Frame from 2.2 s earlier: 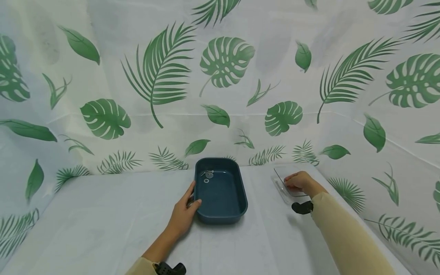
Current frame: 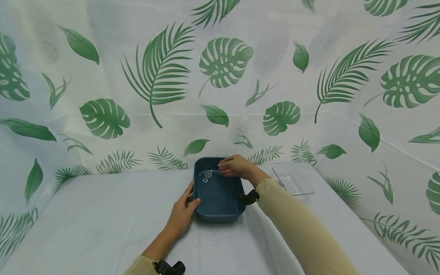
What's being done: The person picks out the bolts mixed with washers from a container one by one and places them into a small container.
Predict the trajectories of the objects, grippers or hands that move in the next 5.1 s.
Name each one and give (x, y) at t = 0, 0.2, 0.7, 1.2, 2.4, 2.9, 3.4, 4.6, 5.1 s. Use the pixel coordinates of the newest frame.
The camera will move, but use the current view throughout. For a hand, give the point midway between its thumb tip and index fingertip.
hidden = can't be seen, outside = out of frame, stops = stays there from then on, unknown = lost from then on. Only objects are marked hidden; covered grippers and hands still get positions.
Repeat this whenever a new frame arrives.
small silver bolt: (201, 173) (201, 173) hidden hidden hidden (212, 170) (238, 164) (286, 177) (284, 184)
right hand: (227, 164) (220, 166) (213, 169) (211, 169) (206, 172) (221, 169) (245, 165) (293, 177) (290, 185)

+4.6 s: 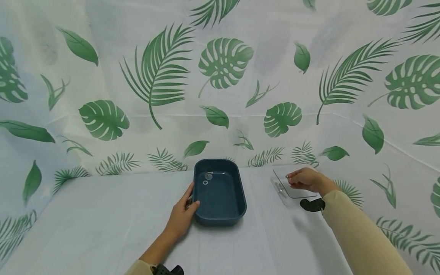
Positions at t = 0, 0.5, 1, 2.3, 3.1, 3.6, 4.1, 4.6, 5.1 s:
small silver bolt: (287, 179) (285, 187) (285, 188) hidden (289, 191) stops
small silver bolt: (210, 173) (210, 173) (210, 173) (210, 173) (210, 173) (210, 173) (206, 175) (202, 177) (199, 180)
right hand: (294, 180) (292, 187) (291, 186) (237, 163) (222, 168) (216, 169) (209, 172) (207, 175) (206, 179)

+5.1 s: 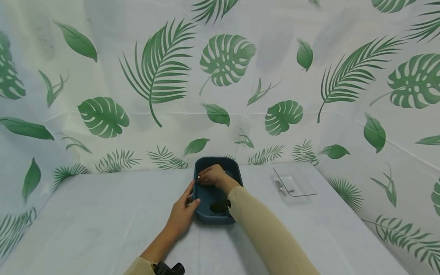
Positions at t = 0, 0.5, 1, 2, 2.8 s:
small silver bolt: (199, 178) (208, 174) (246, 168) (288, 177) (284, 183)
right hand: (206, 177) (216, 173) (252, 168) (294, 177) (292, 183)

